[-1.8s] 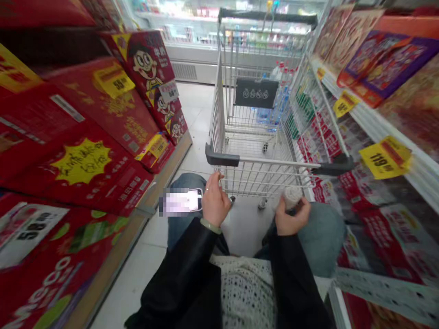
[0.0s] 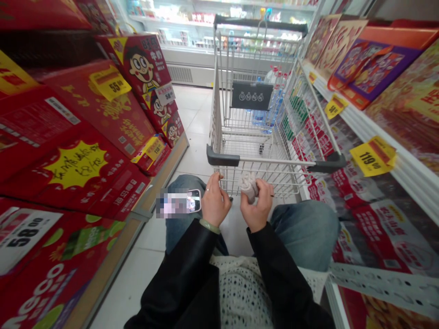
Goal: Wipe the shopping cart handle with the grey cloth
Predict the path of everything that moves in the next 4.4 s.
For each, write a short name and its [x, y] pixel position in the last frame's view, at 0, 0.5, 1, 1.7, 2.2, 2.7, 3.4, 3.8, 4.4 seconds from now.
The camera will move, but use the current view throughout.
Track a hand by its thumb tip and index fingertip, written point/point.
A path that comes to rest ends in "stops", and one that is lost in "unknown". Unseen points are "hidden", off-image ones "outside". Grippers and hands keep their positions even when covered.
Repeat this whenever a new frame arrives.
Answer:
rolled grey cloth: [250, 189] [288, 185] [294, 180] [304, 182] [266, 186] [248, 187] [265, 188] [247, 193] [306, 194]
right hand: [246, 190]/[251, 180] [286, 189]/[297, 183] [285, 182]/[303, 179] [295, 183]/[314, 180] [265, 190]/[276, 182] [248, 193]/[251, 182] [263, 194]/[273, 186] [250, 199]/[252, 187] [297, 194]/[313, 193]

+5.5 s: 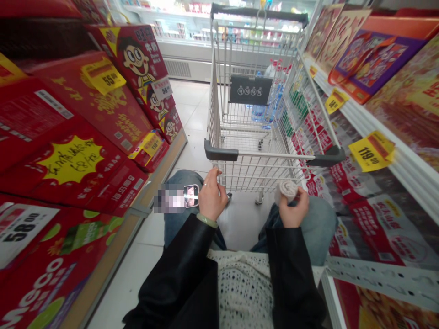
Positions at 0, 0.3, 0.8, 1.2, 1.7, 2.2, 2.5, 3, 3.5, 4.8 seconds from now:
rolled grey cloth: [286, 191] [283, 191] [248, 191] [256, 190] [268, 190] [248, 189] [277, 187] [268, 185] [263, 183] [249, 185]
right hand: [284, 194]/[293, 188] [278, 193]/[289, 190] [247, 197]/[250, 187] [258, 195]/[262, 187] [266, 194]/[273, 187] [251, 195]/[253, 185] [276, 191]/[285, 184] [266, 190]/[273, 183] [262, 189]/[269, 182] [249, 190]/[253, 181]

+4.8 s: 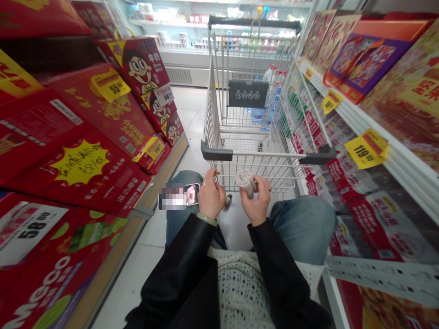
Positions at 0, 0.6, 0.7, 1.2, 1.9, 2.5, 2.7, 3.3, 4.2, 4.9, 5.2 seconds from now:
rolled grey cloth: [246, 183] [274, 180] [288, 181] [282, 179] [270, 179] [275, 177] [256, 178] [263, 176] [234, 177] [287, 175] [243, 175]
right hand: [246, 188]/[249, 179] [271, 184]/[282, 180] [281, 184]/[296, 181] [276, 182]/[289, 180] [267, 183]/[279, 178] [267, 180]/[280, 176] [253, 182]/[262, 175] [261, 181]/[272, 174] [235, 181]/[238, 172] [279, 177]/[297, 175] [243, 179]/[248, 170]

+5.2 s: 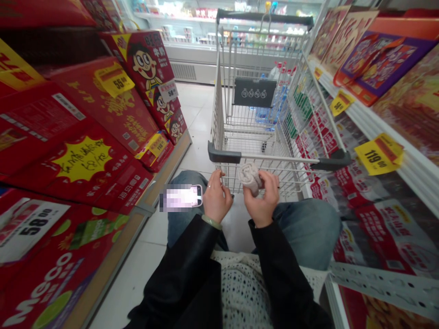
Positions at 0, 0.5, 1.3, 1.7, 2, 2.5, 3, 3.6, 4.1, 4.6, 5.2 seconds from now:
rolled grey cloth: [251, 179] [288, 179] [256, 175] [307, 181] [247, 182] [297, 185] [308, 178] [334, 177] [332, 184] [323, 186] [304, 187]
metal wire shopping cart: [262, 122] [262, 122] [263, 122] [262, 122] [262, 122] [263, 122] [266, 121] [256, 114] [246, 119] [240, 119] [229, 129]
left hand: [223, 187]/[223, 171] [222, 187]/[222, 170] [223, 188]/[224, 171] [223, 188]/[224, 172] [223, 188]/[223, 171] [224, 188]/[226, 172] [235, 191]/[237, 176] [274, 202]/[280, 190] [243, 150]/[233, 138] [243, 150]/[240, 149] [244, 165]/[241, 161]
right hand: [251, 183]/[256, 174] [281, 181]/[298, 177] [254, 181]/[263, 173] [294, 181]/[315, 181] [247, 186]/[252, 178] [289, 188]/[303, 185] [299, 180]/[311, 183] [325, 174]/[342, 179] [324, 182]/[337, 189] [318, 184]/[331, 190] [294, 189]/[307, 189]

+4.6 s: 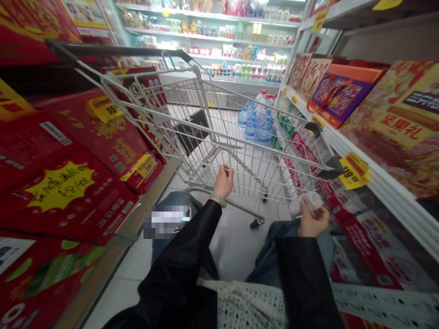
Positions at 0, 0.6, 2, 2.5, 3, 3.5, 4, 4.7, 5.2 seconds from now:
rolled grey cloth: [309, 203] [291, 204] [275, 190] [274, 192] [274, 191] [275, 191] [279, 192] [272, 197] [273, 200]
metal wire shopping cart: [228, 143] [218, 151] stops
left hand: [232, 170]/[229, 169] [233, 185]/[230, 181] [231, 193]/[227, 185] stops
right hand: [304, 201]/[317, 205] [282, 207]/[295, 206] [275, 198]/[275, 187] [278, 199]/[277, 188] [281, 201]/[277, 187] [284, 200]/[278, 187] [286, 203]/[281, 189] [282, 205]/[276, 192] [284, 206]/[277, 192]

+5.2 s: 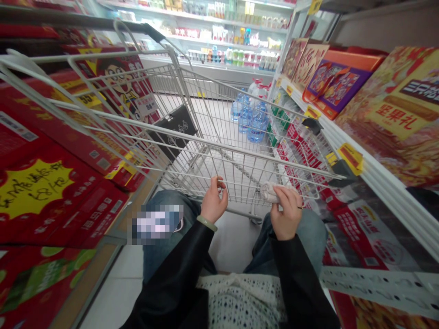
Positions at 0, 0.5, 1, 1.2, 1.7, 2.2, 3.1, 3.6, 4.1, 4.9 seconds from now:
rolled grey cloth: [271, 194] [275, 193] [283, 189] [282, 188] [278, 191] [279, 195] [290, 194] [294, 198] [303, 200] [308, 200]
right hand: [282, 200]/[275, 187] [285, 200]/[279, 187] [289, 197]/[286, 185] [290, 197]/[285, 184] [289, 199]/[284, 186] [290, 201]/[284, 188] [299, 202]/[294, 190] [304, 205]/[301, 193] [311, 206]/[311, 195] [315, 206]/[316, 197]

